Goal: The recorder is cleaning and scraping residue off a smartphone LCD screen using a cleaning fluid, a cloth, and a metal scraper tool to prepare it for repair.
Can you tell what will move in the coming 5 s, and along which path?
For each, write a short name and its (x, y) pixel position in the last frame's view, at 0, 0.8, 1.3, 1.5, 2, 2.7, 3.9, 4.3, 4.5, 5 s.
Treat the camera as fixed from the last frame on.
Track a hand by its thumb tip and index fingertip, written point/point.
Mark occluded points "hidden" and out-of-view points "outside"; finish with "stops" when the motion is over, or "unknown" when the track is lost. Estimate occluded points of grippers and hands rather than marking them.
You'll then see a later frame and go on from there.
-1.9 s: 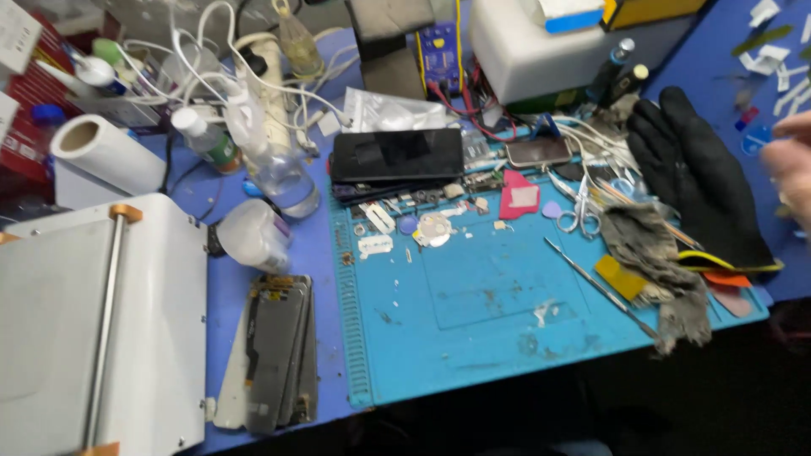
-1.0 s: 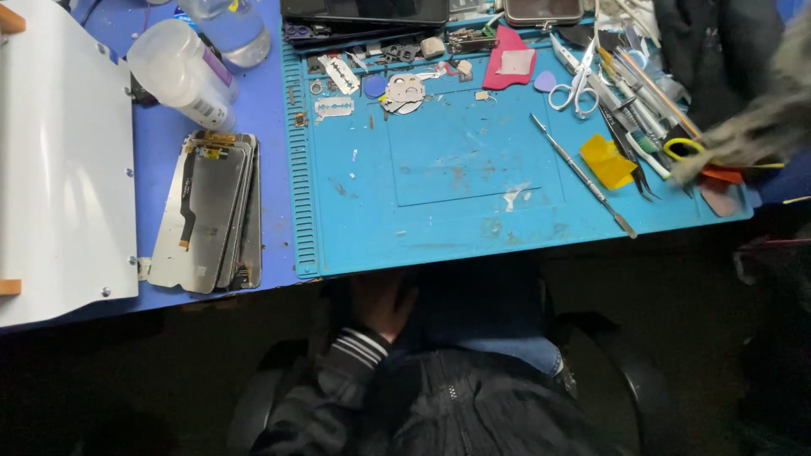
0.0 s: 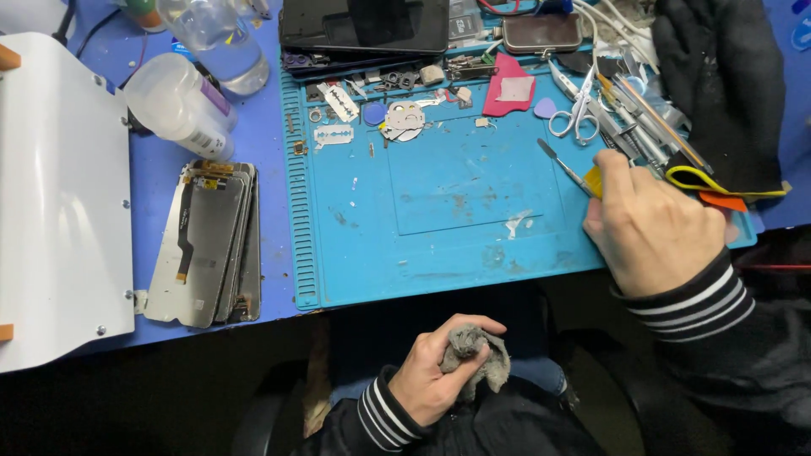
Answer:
gray frayed cloth: (474, 356) (457, 337) (505, 294) (463, 194) (622, 369) (368, 234) (674, 330) (564, 242) (555, 236) (630, 270)
yellow tape piece: (592, 182) (631, 178) stops
metal scraper tool: (570, 172) (607, 165) stops
left hand: (487, 345)/(501, 329) (465, 355)/(464, 298) (470, 453)/(486, 301) (434, 350)/(445, 319) (425, 343)/(433, 320) (399, 322)/(388, 322) (405, 344)/(395, 339) (523, 298)/(528, 266) (523, 297)/(529, 271) (515, 316)/(516, 295)
right hand: (613, 196)/(610, 161) (550, 264)/(560, 226) (542, 298)/(490, 265) (473, 208)/(447, 162) (583, 339)/(567, 343) (412, 230)/(345, 223) (704, 344)/(654, 312) (593, 260)/(569, 223) (579, 240)/(549, 223) (668, 284)/(638, 258)

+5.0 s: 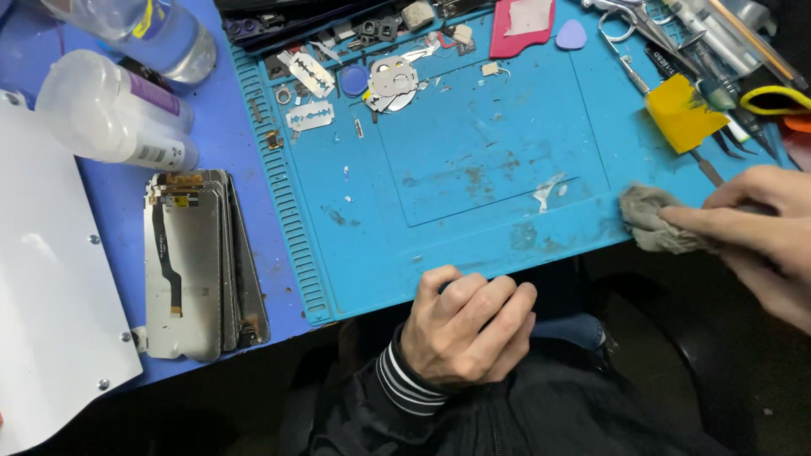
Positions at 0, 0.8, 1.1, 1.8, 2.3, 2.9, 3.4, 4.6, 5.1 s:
gray frayed cloth: (659, 219) (805, 238) (639, 227) (391, 326) (547, 309) hidden (614, 448) hidden hidden
left hand: (531, 309)/(531, 283) (584, 287)/(537, 214) (577, 287)/(539, 206) (382, 358)/(379, 299) (516, 313)/(512, 306) (540, 300)/(548, 277) (534, 332)/(526, 310) (421, 361)/(433, 346) (179, 312)/(83, 296)
right hand: (708, 236)/(671, 209) (701, 230)/(657, 173) (601, 229)/(567, 193) (722, 152)/(719, 147) (561, 299)/(547, 269) (625, 103)/(648, 46) (648, 334)/(595, 321) (649, 316)/(713, 298) unknown

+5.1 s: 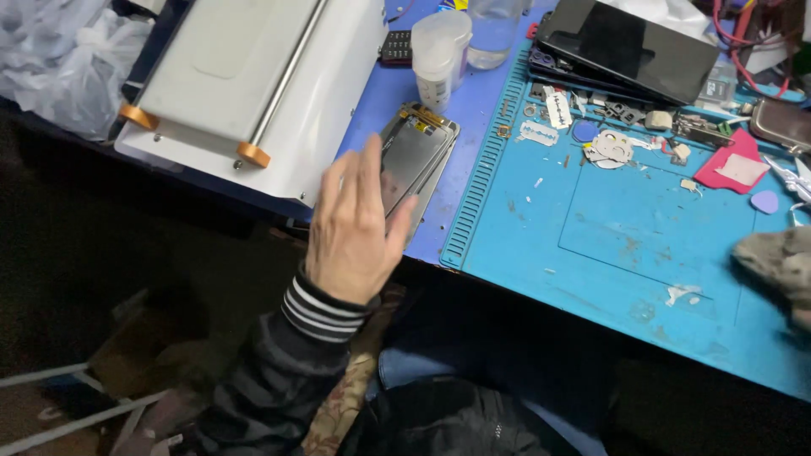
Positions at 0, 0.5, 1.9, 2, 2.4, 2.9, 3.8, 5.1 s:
cracked phone LCD screen: (405, 158) (410, 161) (689, 309) (693, 312) (680, 315) (677, 316) (652, 280) (649, 284)
left hand: (413, 198)/(387, 148) (413, 186)/(376, 132) (606, 252)/(634, 259) (607, 263)/(616, 263) (591, 266)/(597, 270) (607, 267)/(612, 261) (621, 275)/(626, 234) (602, 243)/(608, 237)

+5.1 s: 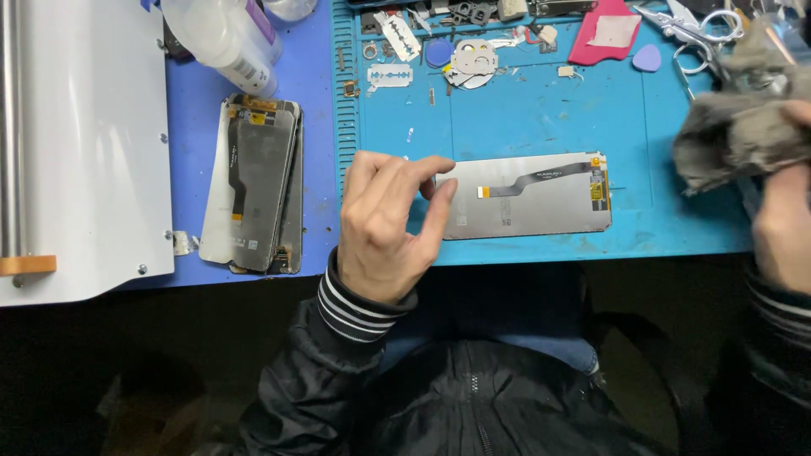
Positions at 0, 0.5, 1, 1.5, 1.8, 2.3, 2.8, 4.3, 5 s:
gray frayed cloth: (741, 133) (565, 349) (556, 307) (534, 327) (459, 357) (476, 357) (537, 310) (522, 273) (515, 305)
cracked phone LCD screen: (522, 196) (529, 177) stops
yellow tape piece: hidden hidden hidden (608, 295) (746, 190) (776, 3) stops
left hand: (447, 178)/(450, 169) (542, 348)/(563, 279) (552, 295)/(540, 263) (466, 320)/(459, 304) (420, 312)/(447, 311) (430, 322)/(454, 340) (496, 321)/(519, 291) (331, 250)/(304, 241) (523, 346)/(505, 338)
right hand: (765, 162)/(755, 129) (604, 330)/(584, 295) (580, 317)/(605, 239) (617, 296)/(623, 239) (752, 193)/(762, 150) outside (571, 313)/(561, 296) (605, 216)/(587, 212) (568, 295)/(555, 276)

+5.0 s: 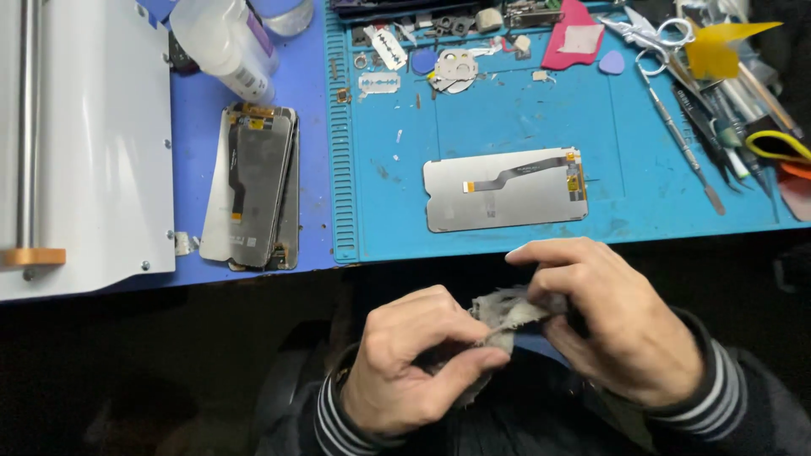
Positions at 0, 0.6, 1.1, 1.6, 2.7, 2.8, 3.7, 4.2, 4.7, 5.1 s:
gray frayed cloth: (501, 319) (454, 366) (435, 201) (455, 173) (482, 174) (488, 173) (457, 199) (432, 188) (398, 216) (406, 213)
left hand: (507, 355)/(492, 349) (435, 336)/(448, 336) (369, 147)/(321, 134) (347, 127)/(359, 127) (362, 160)/(349, 166) (365, 160)/(360, 162) (371, 155)/(345, 116) (402, 135)/(380, 141) (350, 153)/(325, 144) (378, 190)/(353, 183)
right hand: (549, 310)/(536, 293) (500, 371)/(479, 295) (544, 146)/(534, 126) (541, 109)/(548, 74) (561, 63)/(554, 54) (542, 70)/(538, 66) (515, 213)/(511, 170) (494, 218)/(497, 209) (407, 330)/(403, 301) (466, 251)/(474, 234)

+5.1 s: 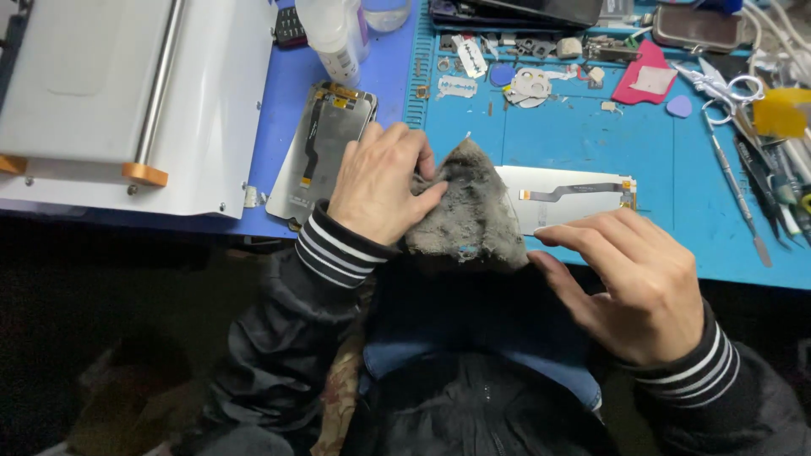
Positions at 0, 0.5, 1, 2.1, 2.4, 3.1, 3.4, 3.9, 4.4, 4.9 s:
gray frayed cloth: (466, 213) (483, 206) (547, 256) (395, 287) (394, 301) (409, 269) (410, 265) (406, 261) (404, 278) (503, 241)
clear spray bottle: (385, 14) (385, 14) (385, 14) outside outside (489, 351) (492, 347) (480, 227) outside outside
left hand: (443, 187)/(422, 176) (452, 208)/(443, 194) (584, 328)/(599, 325) (376, 258)/(404, 241) (355, 252)/(370, 224) (375, 249)/(354, 295) (376, 251)/(356, 297) (373, 250)/(354, 296) (364, 267)/(413, 244) (483, 244)/(515, 250)
right hand: (533, 253)/(544, 238) (510, 245)/(495, 233) (564, 261)/(539, 252) outside outside (502, 323)/(475, 320) (519, 310)/(482, 322) (556, 109)/(483, 117) outside (513, 248)/(482, 161)

